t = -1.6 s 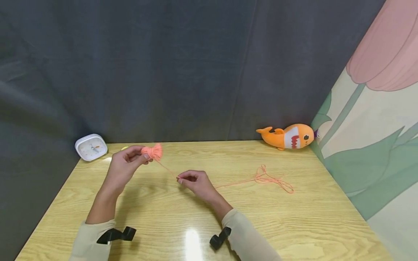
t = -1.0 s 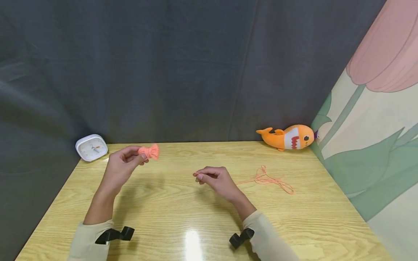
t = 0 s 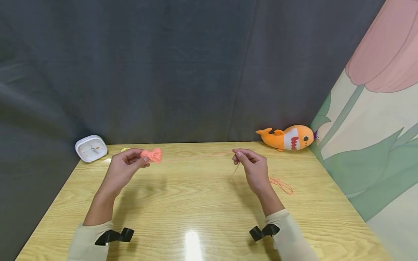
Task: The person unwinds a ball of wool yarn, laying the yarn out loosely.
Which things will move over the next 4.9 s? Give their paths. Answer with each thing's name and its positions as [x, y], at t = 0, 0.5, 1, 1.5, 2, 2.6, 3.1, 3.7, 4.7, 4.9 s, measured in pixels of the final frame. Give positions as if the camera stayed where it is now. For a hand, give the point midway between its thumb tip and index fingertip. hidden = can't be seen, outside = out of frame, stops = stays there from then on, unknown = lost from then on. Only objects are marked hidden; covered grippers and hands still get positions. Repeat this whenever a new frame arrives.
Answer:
coral pink ball of wool yarn: [152, 155] [151, 156] [149, 156] [148, 156] [143, 155] [143, 154] [140, 156] [130, 151] [126, 152] [126, 152]
left hand: [152, 156] [151, 156] [149, 156] [148, 157] [145, 156] [142, 155] [141, 156] [131, 153] [126, 152] [126, 152]
right hand: [239, 152] [247, 149] [260, 146] [275, 143] [278, 146] [289, 145] [292, 146] [300, 153] [314, 158] [308, 158]

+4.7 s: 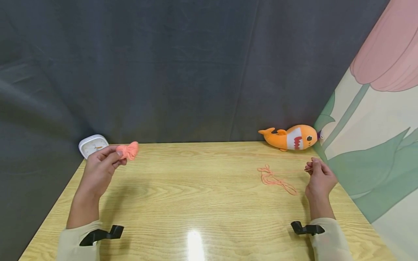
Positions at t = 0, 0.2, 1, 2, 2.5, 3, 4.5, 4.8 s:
coral pink ball of wool yarn: [129, 151] [129, 151] [145, 155] [149, 154] [144, 152] [142, 150] [145, 152] [146, 152]
left hand: [129, 151] [129, 151] [146, 155] [151, 154] [145, 152] [142, 152] [146, 153] [147, 153]
right hand: [318, 157] [311, 158] [288, 161] [202, 162] [185, 174] [186, 180] [239, 162] [248, 159]

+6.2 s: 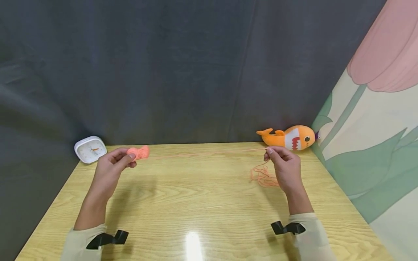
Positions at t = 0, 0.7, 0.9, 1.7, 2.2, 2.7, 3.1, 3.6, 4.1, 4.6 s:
coral pink ball of wool yarn: [139, 153] [134, 154] [133, 153] [129, 150] [126, 151] [119, 148] [119, 150] [111, 151] [118, 152] [127, 152]
left hand: [140, 153] [135, 153] [134, 153] [130, 150] [126, 150] [119, 149] [120, 150] [111, 149] [118, 150] [128, 153]
right hand: [271, 150] [279, 148] [280, 148] [291, 146] [299, 145] [305, 145] [316, 145] [316, 147] [296, 160] [283, 167]

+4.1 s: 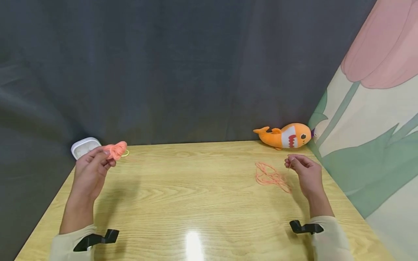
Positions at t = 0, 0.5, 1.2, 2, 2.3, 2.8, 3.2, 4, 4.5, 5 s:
coral pink ball of wool yarn: [116, 151] [125, 152] [126, 152] [125, 152] [126, 151] [127, 152] [125, 152] [133, 155] stops
left hand: [116, 150] [125, 152] [126, 152] [125, 151] [126, 151] [127, 152] [126, 151] [133, 155] [131, 154] [129, 153]
right hand: [294, 157] [281, 165] [252, 152] [189, 168] [178, 172] [172, 179] [185, 177] [219, 162] [230, 156] [240, 151]

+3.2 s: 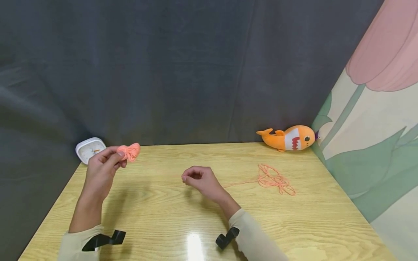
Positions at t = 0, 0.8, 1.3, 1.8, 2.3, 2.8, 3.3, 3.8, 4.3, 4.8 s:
coral pink ball of wool yarn: [129, 152] [136, 156] [134, 153] [133, 154] [129, 151] [141, 154] [144, 159] [148, 165] [145, 166] [145, 165]
left hand: [130, 152] [137, 155] [134, 154] [133, 153] [130, 151] [142, 156] [152, 157] [159, 164] stops
right hand: [188, 178] [221, 163] [233, 157] [243, 153] [251, 152] [254, 153] [257, 154] [260, 154] [267, 151] [277, 150]

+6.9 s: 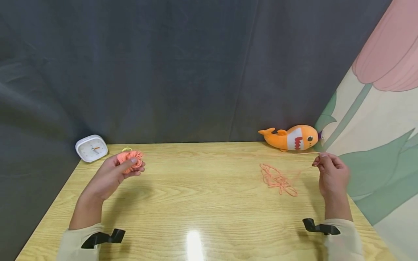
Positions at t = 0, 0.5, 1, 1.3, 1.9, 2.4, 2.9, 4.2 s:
coral pink ball of wool yarn: [131, 160] [124, 159] [121, 158] [125, 159] [134, 161] [136, 161] [141, 162] [144, 163]
left hand: [144, 160] [138, 158] [135, 157] [140, 158] [148, 160] [150, 161] [155, 162] [159, 162]
right hand: [325, 153] [333, 155] [328, 156] [304, 160] [279, 164] [238, 158] [202, 165] [171, 176]

